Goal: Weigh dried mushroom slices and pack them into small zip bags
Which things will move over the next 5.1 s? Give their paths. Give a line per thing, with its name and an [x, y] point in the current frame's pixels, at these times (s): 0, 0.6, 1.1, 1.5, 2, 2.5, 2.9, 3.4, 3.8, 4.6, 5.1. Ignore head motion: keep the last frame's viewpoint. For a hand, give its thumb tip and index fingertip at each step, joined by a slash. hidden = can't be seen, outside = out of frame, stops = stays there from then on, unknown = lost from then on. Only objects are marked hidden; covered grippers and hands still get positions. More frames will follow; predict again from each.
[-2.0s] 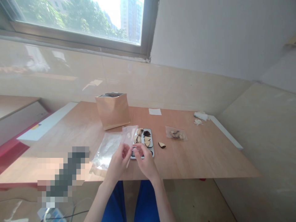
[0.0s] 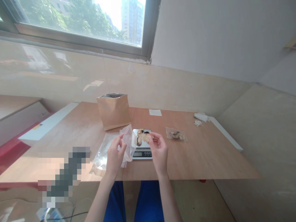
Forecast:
small clear zip bag with red seal: [128, 144] [122, 147] [123, 151] [122, 151] [123, 152] [124, 156] [124, 152] [128, 151] [129, 147] [136, 159] [140, 162]
pale dried mushroom slice: [146, 137] [124, 156] [125, 159] hidden hidden hidden hidden hidden hidden hidden hidden
dark-edged dried mushroom slice: [139, 141] [136, 140] [129, 134] [122, 148] [122, 150] hidden hidden hidden hidden hidden hidden
tan dried mushroom slice: [140, 131] [140, 131] hidden hidden hidden [125, 143] [124, 148] [126, 145] hidden hidden hidden
black dried mushroom slice: [147, 132] [147, 132] [147, 132] [147, 132] [147, 132] [147, 132] [145, 136] [129, 156] [133, 151] [149, 165] [151, 168]
left hand: [124, 141]/[126, 139] [116, 141]/[121, 137] [119, 142]/[120, 143] [114, 141]/[113, 151] [117, 143]/[114, 153] [120, 145]/[117, 153] [117, 144]/[115, 154] [120, 146]/[120, 154] [123, 150]/[127, 153] [119, 147]/[120, 147] [122, 148]/[123, 148]
right hand: [149, 137]/[148, 134] [137, 144]/[133, 138] [129, 139]/[128, 128] [139, 135]/[136, 130] [139, 134]/[134, 133] [122, 145]/[117, 142] [145, 136]/[142, 132] [136, 141]/[132, 134] [134, 155]/[135, 143] [159, 148]/[152, 148] [165, 150]/[156, 153]

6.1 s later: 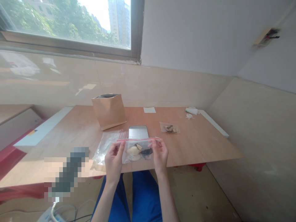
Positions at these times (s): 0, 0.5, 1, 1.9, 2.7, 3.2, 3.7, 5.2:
small clear zip bag with red seal: [138, 151] [137, 151] [135, 152] [136, 155] [135, 156] [136, 158] [171, 136] [170, 135]
brown kraft paper pouch: [109, 112] [109, 112] [109, 112] [109, 112] [109, 112] [109, 112] [109, 112] [116, 129]
left hand: [124, 143]/[125, 144] [128, 145]/[128, 145] [128, 146]/[130, 146] [132, 149]/[132, 149] [135, 151]/[136, 151] [130, 143]/[135, 146] [116, 142]/[119, 143] [112, 139]/[111, 136]
right hand: [154, 140]/[152, 142] [148, 141]/[146, 141] [146, 144]/[144, 145] [141, 150]/[141, 151] [138, 148]/[138, 150] [147, 142]/[138, 151] [180, 124]/[180, 125] [113, 136]/[111, 137]

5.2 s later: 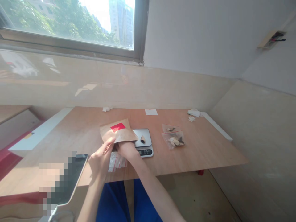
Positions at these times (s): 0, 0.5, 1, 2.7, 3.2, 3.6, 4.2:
brown kraft paper pouch: [118, 133] [120, 133] [122, 134] [123, 132] [123, 132] [122, 131] [115, 117]
left hand: [114, 144]/[113, 140] [115, 143]/[117, 140] [116, 142]/[117, 140] [127, 221]/[134, 200] [126, 205]/[129, 199] [129, 194]/[133, 191] [135, 143]/[138, 137]
right hand: [115, 140]/[112, 141] [116, 139]/[116, 133] [122, 145]/[114, 144] [148, 137]/[143, 132] [140, 146]/[137, 135] [130, 132]/[125, 132] [121, 105]/[120, 103]

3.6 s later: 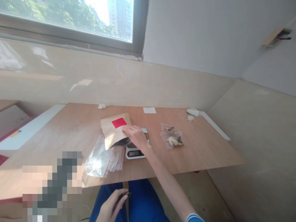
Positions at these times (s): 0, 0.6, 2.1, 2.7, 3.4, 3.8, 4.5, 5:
brown kraft paper pouch: [117, 130] [111, 115] [119, 123] [118, 124] [117, 125] [114, 119] [113, 115] [112, 111]
small brown dried mushroom slice: hidden hidden hidden hidden hidden [143, 125] [138, 132] [138, 132]
black dried mushroom slice: hidden hidden hidden hidden hidden [145, 119] [156, 137] [146, 157]
curled brown dried mushroom slice: hidden hidden hidden hidden hidden hidden [159, 142] [151, 165]
left hand: [125, 196]/[128, 192] [131, 142]/[135, 136] [108, 127]/[109, 121] [106, 127]/[107, 122] [107, 121]/[109, 118] [106, 110]/[106, 108] [97, 110]/[95, 104] [136, 151]/[136, 146]
right hand: [126, 131]/[121, 131] [117, 102]/[116, 100] [110, 128]/[109, 125] [115, 133]/[111, 132] [124, 125]/[117, 121] [146, 120]/[145, 116] [158, 136]/[158, 134] [149, 153]/[151, 155]

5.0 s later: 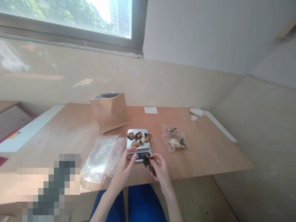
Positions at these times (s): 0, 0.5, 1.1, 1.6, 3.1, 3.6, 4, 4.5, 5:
cream mushroom slice with black edge: [142, 141] [142, 141] [142, 141] [143, 141] [163, 154] hidden hidden hidden hidden
black dried mushroom slice: [146, 161] [135, 166] [125, 160] [130, 166] [141, 140] [140, 138] stops
curled brown dried mushroom slice: [152, 170] [147, 177] [150, 152] hidden [162, 168] [159, 147] [162, 158] [162, 144] [160, 144]
left hand: [136, 155]/[136, 149] [133, 164]/[133, 162] [125, 162]/[122, 157] [130, 168]/[128, 163] [142, 141]/[140, 139] [123, 149]/[123, 147] [120, 157]/[116, 155] [111, 152]/[108, 153] [111, 154]/[111, 154]
right hand: [149, 157]/[151, 158] [142, 162]/[143, 163] [151, 145]/[150, 143] [143, 144]/[142, 139] [155, 160]/[154, 164] [154, 143]/[155, 141] [158, 153]/[157, 152] [157, 140]/[156, 141] [154, 140]/[154, 141]

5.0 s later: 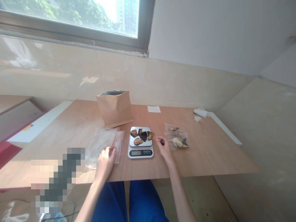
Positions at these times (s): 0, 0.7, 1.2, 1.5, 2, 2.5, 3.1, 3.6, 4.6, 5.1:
small clear zip bag with red seal: hidden hidden hidden hidden hidden hidden [104, 147] [116, 149] [119, 142] [122, 141]
cream mushroom slice with black edge: hidden [167, 146] [148, 140] [146, 148] [146, 148] [145, 141] [146, 139] [146, 139] [146, 139] [147, 136]
curled brown dried mushroom slice: [162, 142] [171, 149] [153, 146] [167, 150] [168, 153] stops
left hand: [115, 149]/[114, 150] [115, 150]/[114, 150] [115, 150]/[114, 150] [115, 150]/[114, 150] [115, 150]/[114, 150] [114, 150]/[114, 150] [110, 152]/[112, 151] [123, 158]/[123, 158] [118, 129]/[121, 130] [122, 129]/[120, 136]
right hand: [157, 138]/[157, 139] [168, 145]/[167, 146] [149, 142]/[146, 142] [163, 145]/[161, 144] [147, 158]/[146, 151] [148, 148]/[141, 144] [138, 181]/[129, 183] [124, 152]/[123, 152] [149, 142]/[151, 131] [148, 138]/[146, 133]

